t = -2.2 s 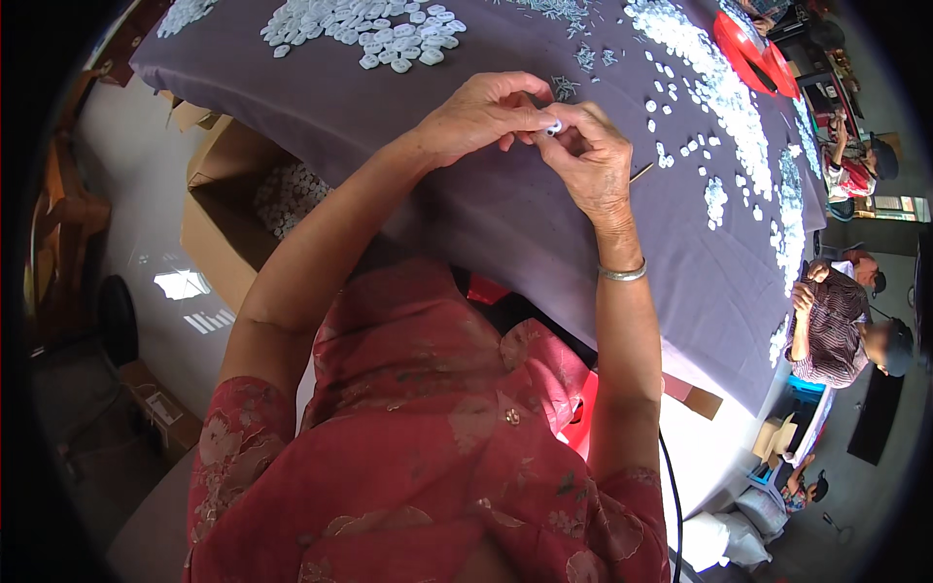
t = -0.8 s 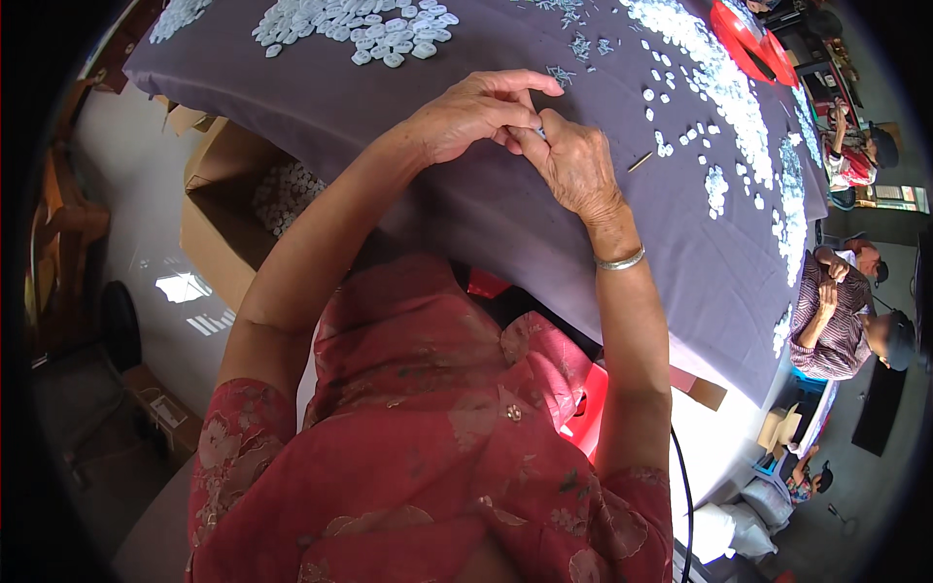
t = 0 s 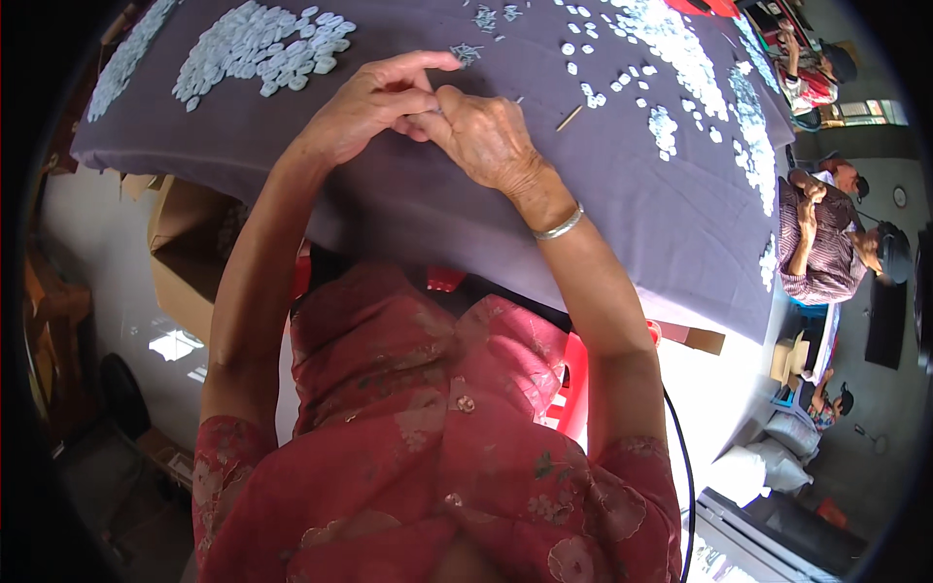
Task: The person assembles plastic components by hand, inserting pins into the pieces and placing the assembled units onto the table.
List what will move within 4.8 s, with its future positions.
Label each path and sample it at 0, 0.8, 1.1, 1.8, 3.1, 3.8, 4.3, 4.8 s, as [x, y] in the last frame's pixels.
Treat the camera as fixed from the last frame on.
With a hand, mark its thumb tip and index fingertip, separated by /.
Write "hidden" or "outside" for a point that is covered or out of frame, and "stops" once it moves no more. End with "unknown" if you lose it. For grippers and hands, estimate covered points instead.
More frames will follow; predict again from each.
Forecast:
small white plastic insert: hidden hidden hidden hidden hidden hidden [523, 89] [465, 102]
left hand: [435, 97]/[461, 69] [317, 52]/[319, 37] [343, 54]/[345, 37] [346, 62]/[346, 41] [358, 59]/[360, 42] [362, 61]/[366, 42] [462, 95]/[466, 66] [456, 98]/[458, 70]
right hand: [421, 118]/[450, 113] [590, 69]/[599, 70] [691, 110]/[693, 110] [653, 72]/[660, 76] [657, 122]/[663, 123] [604, 115]/[609, 109] [533, 90]/[536, 89] [475, 99]/[469, 96]

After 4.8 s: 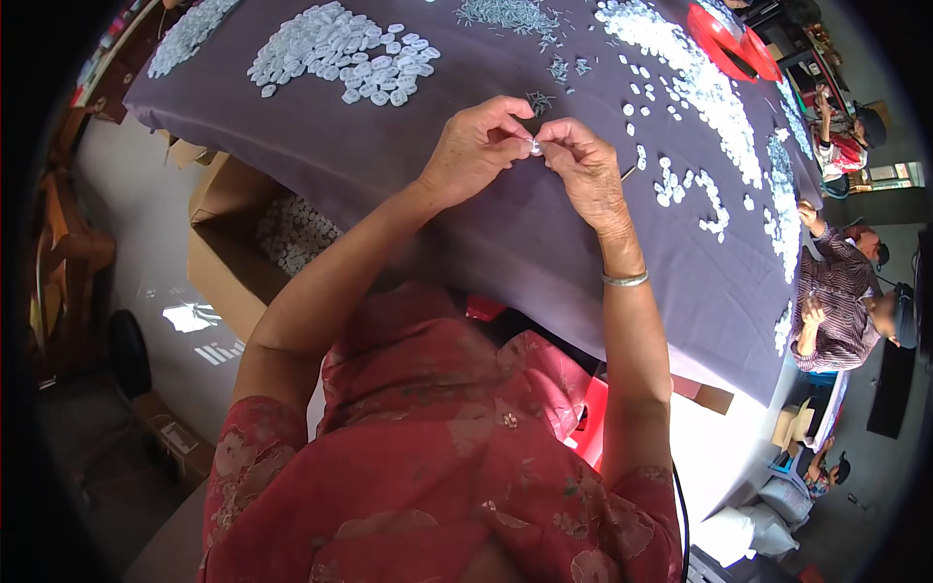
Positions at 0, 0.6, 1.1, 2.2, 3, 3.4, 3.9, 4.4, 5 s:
small metal pin: [583, 155] [583, 155] [583, 155] [583, 155] [583, 155] [579, 156] [544, 143] [543, 149] [539, 152]
white oval plastic cover: [628, 109] [628, 109] [628, 109] [627, 110] [604, 127] stops
left hand: [528, 142]/[532, 116] [529, 139]/[536, 121] [521, 144]/[528, 123] [530, 152]/[537, 128] [535, 155]/[544, 136] [535, 154]/[544, 132] [532, 153]/[538, 120] [531, 154]/[533, 112] [531, 153]/[523, 101]
right hand: [543, 146]/[539, 143] [543, 142]/[539, 141] [538, 139]/[535, 138] [632, 104]/[637, 105] [607, 146]/[609, 140] [585, 153]/[588, 150] [550, 138]/[544, 134] stops

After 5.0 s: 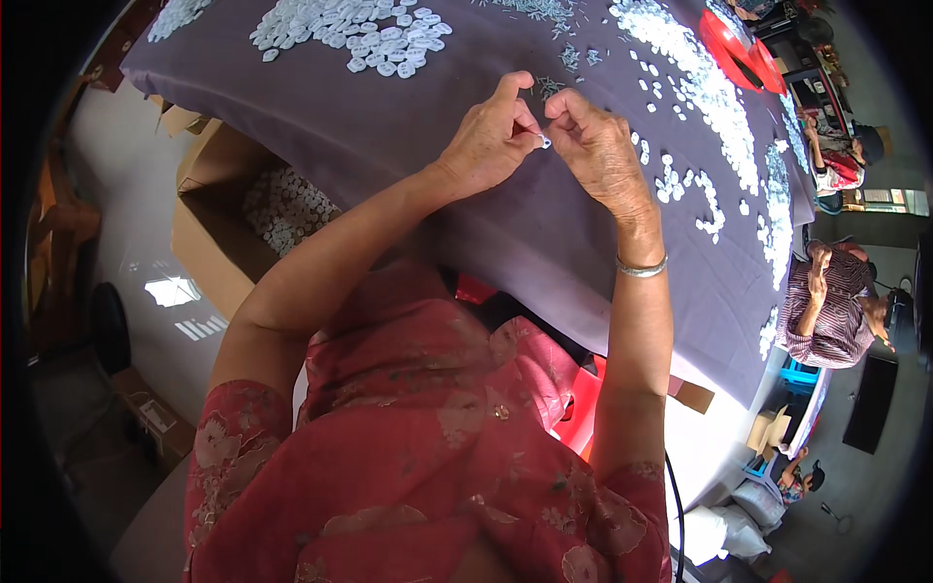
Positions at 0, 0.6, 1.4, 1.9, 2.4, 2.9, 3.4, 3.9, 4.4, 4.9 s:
white oval plastic cover: [613, 118] [613, 118] [613, 118] [607, 121] [601, 129] [594, 137] [591, 137] [561, 120] [553, 124] [551, 125]
right hand: [556, 128]/[555, 114] [558, 125]/[557, 112] [654, 110]/[649, 107] [606, 122]/[614, 118] [605, 134]/[613, 130] [615, 132]/[616, 125] [591, 139]/[594, 135] [567, 124]/[562, 112] [561, 127]/[555, 117] [558, 129]/[554, 117]

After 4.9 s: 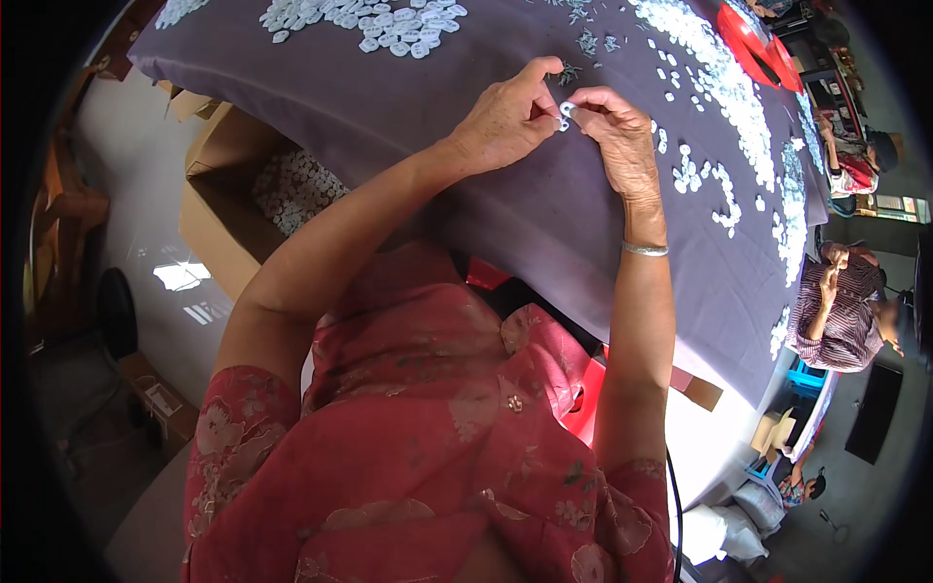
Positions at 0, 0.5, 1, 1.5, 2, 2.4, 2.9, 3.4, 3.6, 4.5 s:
white oval plastic cover: [567, 109] [565, 107] [563, 109] [563, 106] [561, 114] [558, 119] [557, 134] [545, 140] [539, 130] [514, 94]
left hand: [554, 121]/[558, 72] [554, 116]/[557, 69] [549, 111]/[552, 56] [551, 109]/[557, 50] [563, 116]/[559, 75] [561, 114]/[559, 75] [550, 125]/[558, 78] [545, 130]/[567, 99] [542, 129]/[568, 99] [510, 85]/[518, 69]
right hand: [574, 114]/[570, 102] [573, 112]/[569, 101] [571, 112]/[565, 102] [565, 117]/[562, 101] [555, 125]/[558, 106] [548, 127]/[556, 111] [534, 138]/[558, 125] [525, 142]/[557, 141] [523, 142]/[556, 145] [524, 148]/[566, 147]

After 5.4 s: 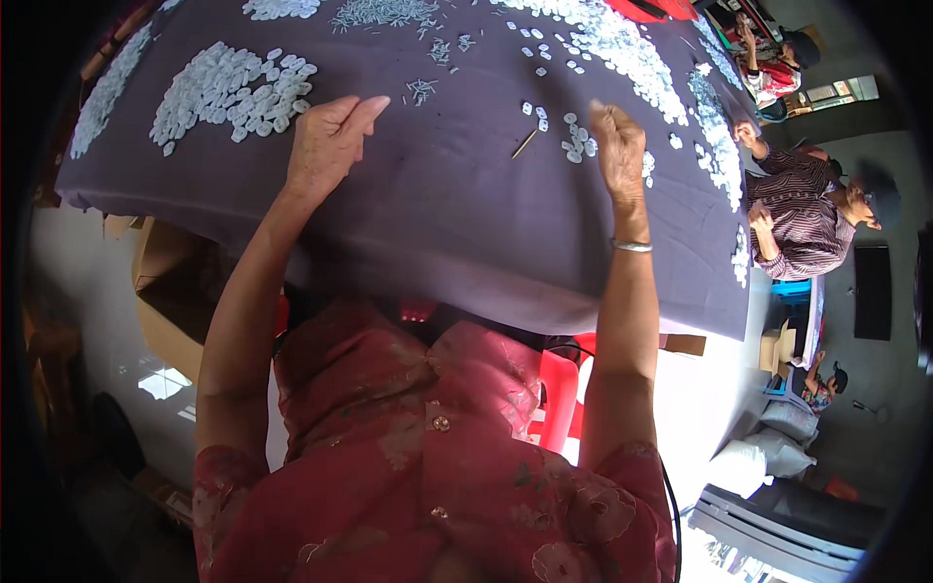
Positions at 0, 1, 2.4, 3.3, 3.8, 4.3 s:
small white plastic insert: hidden [447, 120] [413, 136] [414, 121] [390, 113] [403, 121]
left hand: [384, 102]/[366, 133] [434, 139]/[423, 94] [411, 122]/[414, 121] [406, 122]/[407, 104] [384, 113]/[375, 79] [394, 124]/[385, 80]
right hand: [603, 103]/[598, 130] [450, 114]/[446, 105] [425, 138]/[420, 127] [425, 120]/[417, 129] [417, 90]/[425, 85] [421, 97]/[425, 95]

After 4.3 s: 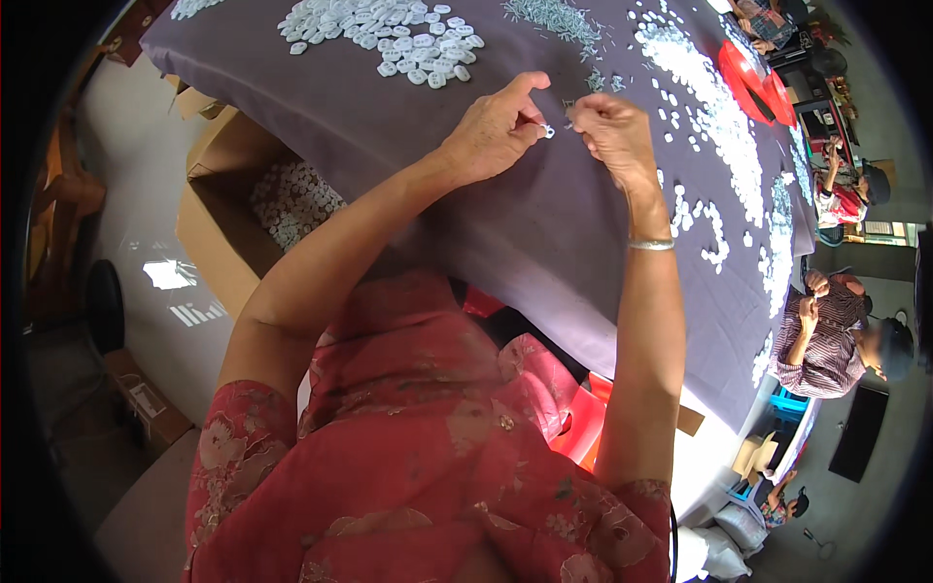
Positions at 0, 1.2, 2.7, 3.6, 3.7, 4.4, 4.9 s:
small white plastic insert: [548, 131] [565, 156] [553, 151] [553, 154] [554, 155] [563, 162] [562, 162]
small metal pin: [569, 122] [566, 149] [556, 146] [557, 146] [557, 146] [566, 154] [565, 155]
white oval plastic cover: [674, 230] [674, 230] [674, 230] [669, 226] [668, 225] [593, 154] [577, 145]
left hand: [540, 130]/[545, 86] [553, 151]/[564, 106] [544, 146]/[548, 99] [545, 151]/[551, 103] [546, 151]/[552, 104] [553, 157]/[563, 109] [552, 159]/[564, 111]
right hand: [569, 117]/[570, 116] [575, 142]/[568, 141] [563, 138]/[560, 138] [671, 225]/[674, 221] [666, 228]/[671, 222] [595, 156]/[596, 151] [583, 146]/[581, 137]

